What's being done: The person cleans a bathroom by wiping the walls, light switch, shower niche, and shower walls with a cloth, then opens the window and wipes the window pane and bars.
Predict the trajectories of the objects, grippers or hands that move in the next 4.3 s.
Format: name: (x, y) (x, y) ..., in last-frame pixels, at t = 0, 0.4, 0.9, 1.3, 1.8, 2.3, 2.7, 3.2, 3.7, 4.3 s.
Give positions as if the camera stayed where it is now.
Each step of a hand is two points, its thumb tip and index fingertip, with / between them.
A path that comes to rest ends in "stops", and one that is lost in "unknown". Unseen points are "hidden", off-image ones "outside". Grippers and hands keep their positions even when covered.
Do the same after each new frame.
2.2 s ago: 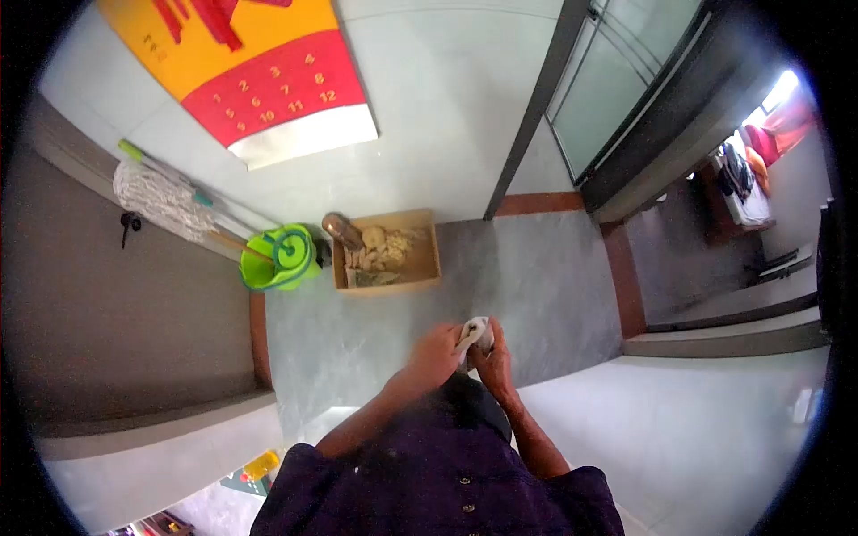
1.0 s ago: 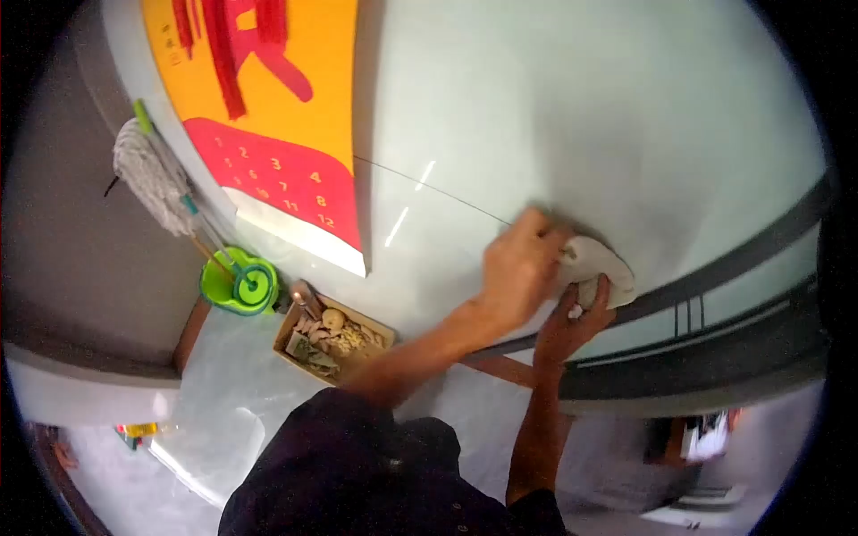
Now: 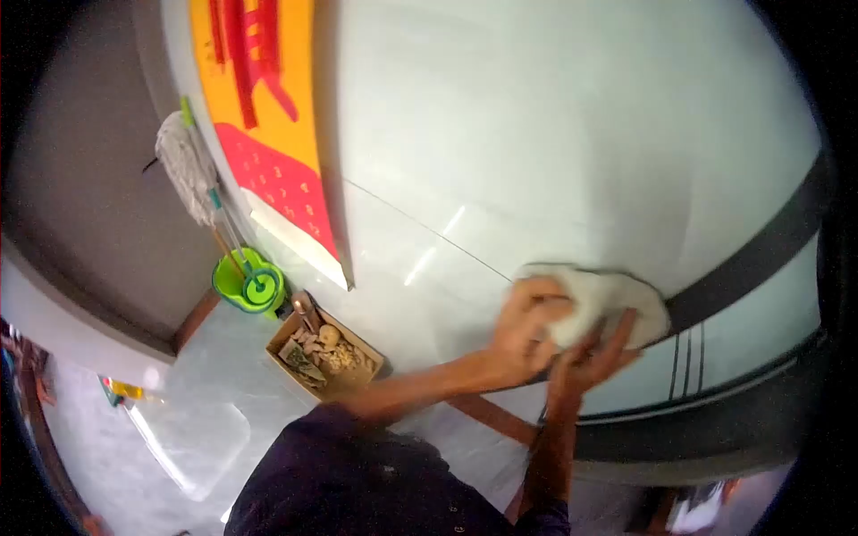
off-white cleaning cloth: (594, 301) (520, 123) outside (645, 254) (536, 436) (585, 456) (711, 454) (689, 437) (684, 408) (722, 352)
left hand: (553, 322)/(563, 306) (477, 152)/(455, 117) (355, 14)/(348, 3) (612, 271)/(645, 252) (525, 431)/(529, 424) (591, 436)/(590, 433) (699, 443)/(708, 441) (679, 434)/(684, 431) (676, 401)/(683, 394) (719, 349)/(725, 340)
right hand: (583, 322)/(625, 309) (524, 160)/(543, 117) (432, 35)/(441, 18) (627, 281)/(648, 274) (532, 449)/(546, 438) (579, 476)/(589, 469) (699, 462)/(715, 455) (685, 438)/(690, 433) (675, 421)/(686, 408) (713, 353)/(722, 346)

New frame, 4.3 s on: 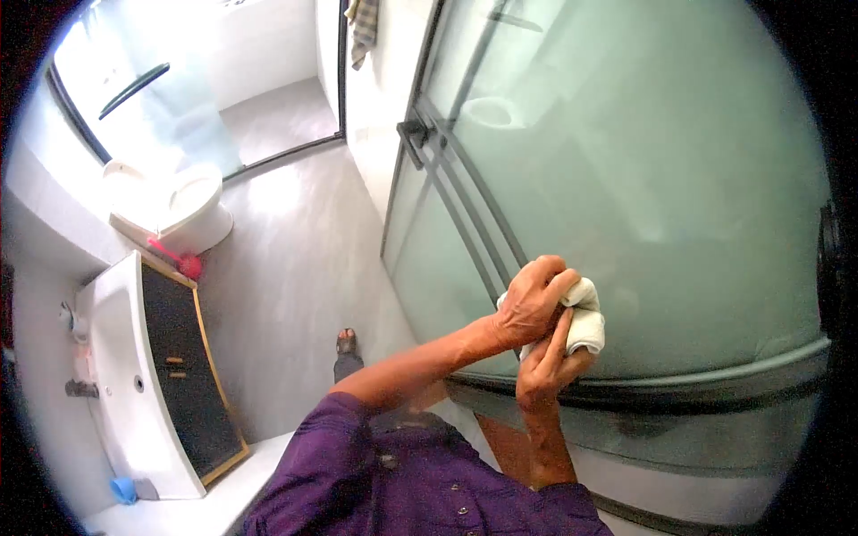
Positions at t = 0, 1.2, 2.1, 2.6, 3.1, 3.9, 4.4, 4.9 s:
off-white cleaning cloth: (576, 316) (353, 270) (127, 296) (116, 293) (101, 293) (141, 369) (171, 436) (177, 472)
left hand: (569, 297)/(574, 277) (337, 266)/(338, 260) (124, 315)/(128, 323) (112, 310)/(110, 316) (102, 305)/(95, 318) (146, 384)/(133, 391) (180, 449)/(189, 462) (191, 481)/(188, 493)
right hand: (551, 330)/(569, 306) (364, 271)/(360, 250) (126, 267)/(115, 272) (116, 281)/(108, 284) (103, 285)/(96, 289) (148, 359)/(142, 370) (162, 425)/(161, 442) (168, 459)/(170, 474)

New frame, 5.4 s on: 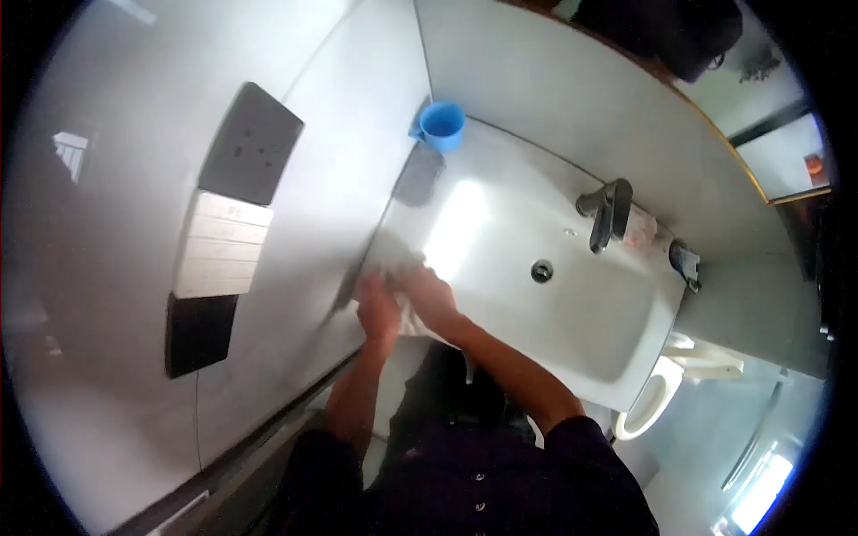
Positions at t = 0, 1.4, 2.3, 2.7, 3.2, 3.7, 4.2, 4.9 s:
off-white cleaning cloth: (401, 281) (582, 443) (601, 490) (594, 501) (559, 510) (506, 522) outside outside
left hand: (388, 285)/(377, 267) (588, 437)/(588, 422) (612, 481)/(609, 473) (608, 503)/(596, 500) (573, 535)/(565, 526) outside outside outside
right hand: (410, 294)/(406, 276) (601, 449)/(591, 436) (603, 504)/(603, 494) (579, 508)/(577, 501) (537, 495)/(528, 489) (479, 507)/(476, 502) (388, 487)/(395, 486) (307, 499)/(310, 494)

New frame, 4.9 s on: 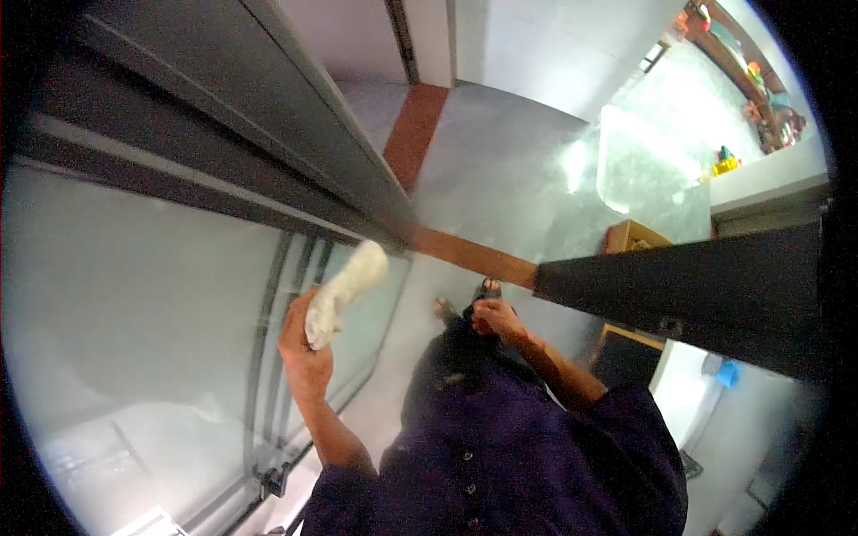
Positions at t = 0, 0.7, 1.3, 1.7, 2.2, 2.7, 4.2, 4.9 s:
off-white cleaning cloth: (345, 291) (336, 134) (314, 71) (317, 59) (343, 81) hidden (366, 162) (320, 155)
left hand: (314, 321)/(316, 292) (304, 149)/(282, 132) (317, 89)/(282, 83) (315, 82)/(286, 55) (372, 72)/(374, 48) (477, 78)/(481, 62) (332, 190)/(314, 163) (303, 181)/(286, 166)
right hand: (468, 311)/(467, 308) (419, 217)/(420, 225) (462, 202)/(457, 212) (441, 184)/(440, 190) (412, 199)/(420, 210) (486, 185)/(484, 190) (448, 167)/(439, 172) (290, 110)/(274, 82)

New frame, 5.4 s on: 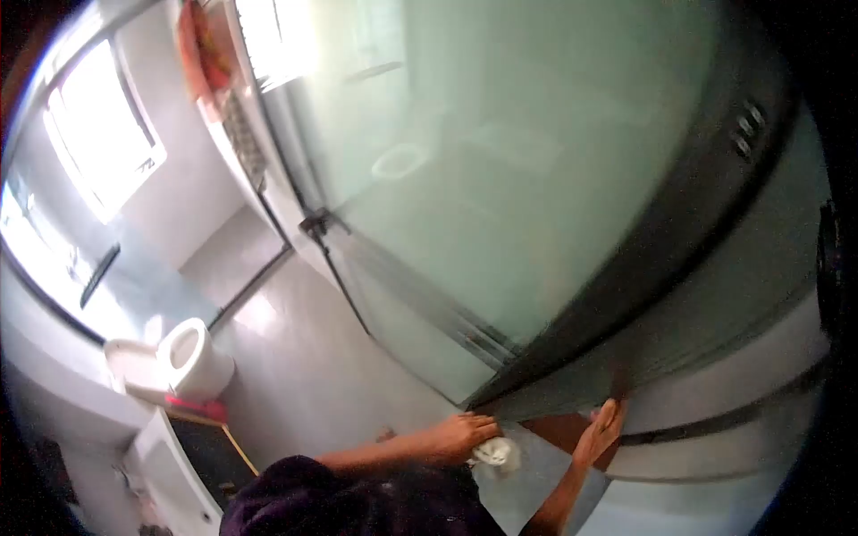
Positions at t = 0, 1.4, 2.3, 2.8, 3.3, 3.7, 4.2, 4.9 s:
off-white cleaning cloth: (496, 454) (313, 491) outside outside outside outside outside hidden
left hand: (478, 452)/(497, 435) (295, 520)/(283, 495) outside outside outside outside outside outside
right hand: (611, 403)/(612, 398) (340, 485)/(331, 462) outside unknown

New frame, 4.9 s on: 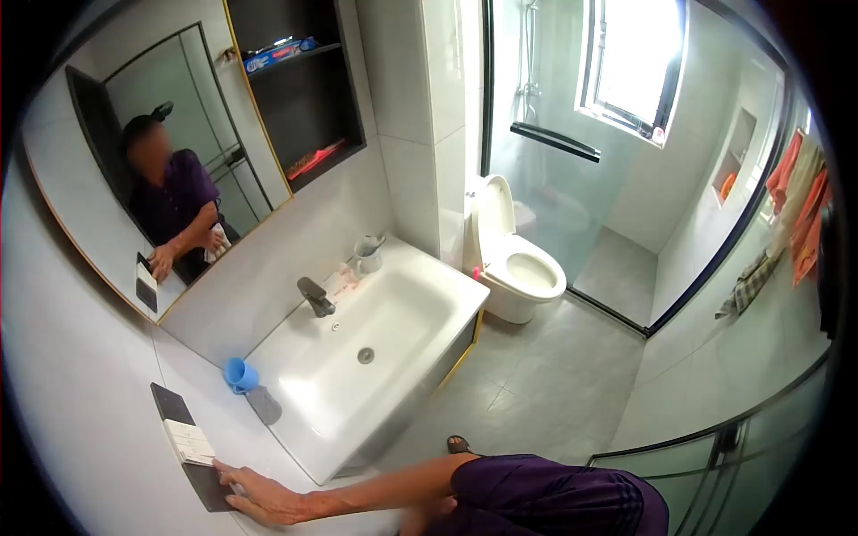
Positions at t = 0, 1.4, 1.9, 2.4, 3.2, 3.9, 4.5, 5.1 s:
left hand: (445, 483)/(452, 473) (459, 499)/(465, 485) (452, 470)/(459, 457) (445, 463)/(452, 450) (453, 487)/(460, 471) (450, 486)/(457, 467) stops
right hand: (230, 496)/(215, 461) (236, 483)/(228, 473) (227, 485)/(211, 460) (228, 485)/(213, 466) (223, 472)/(205, 454) (217, 472)/(199, 457) (234, 460)/(216, 442) (232, 455)/(214, 440)

